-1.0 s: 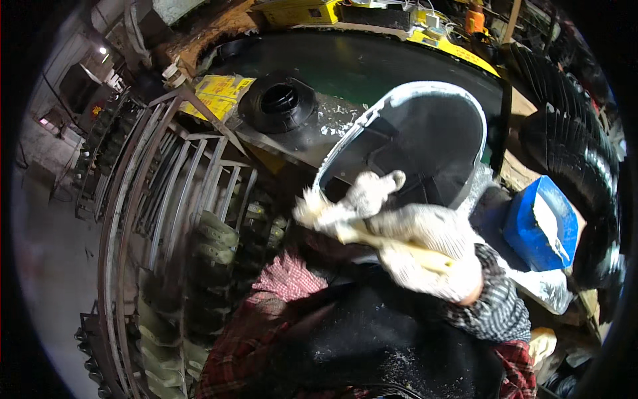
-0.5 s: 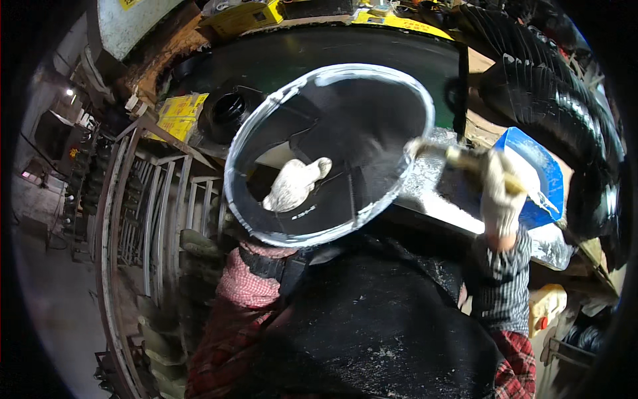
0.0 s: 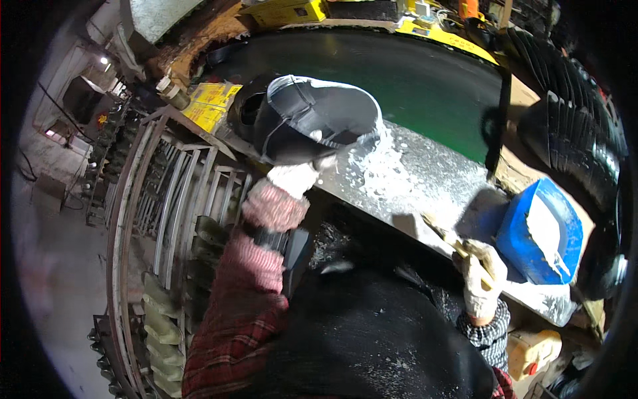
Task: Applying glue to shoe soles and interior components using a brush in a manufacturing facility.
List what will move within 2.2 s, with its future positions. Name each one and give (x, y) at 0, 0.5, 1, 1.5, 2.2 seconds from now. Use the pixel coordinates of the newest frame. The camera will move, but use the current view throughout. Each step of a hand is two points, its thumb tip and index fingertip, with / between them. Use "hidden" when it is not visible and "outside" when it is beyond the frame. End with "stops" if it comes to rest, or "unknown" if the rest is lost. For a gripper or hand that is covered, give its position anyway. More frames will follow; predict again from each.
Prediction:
wooden-handled glue brush: (455, 244) (438, 235) (360, 228) (358, 247) (570, 256)
olive green shoe last: hidden hidden (153, 294) (160, 283) (374, 201)
left hand: (330, 156)/(328, 144) (240, 211)/(247, 205) (184, 277)/(179, 274) (164, 300)/(161, 292) (316, 210)/(351, 211)
right hand: (468, 257)/(467, 247) (451, 251)/(456, 242) (373, 236)/(375, 223) (372, 266)/(374, 244) (583, 252)/(579, 256)

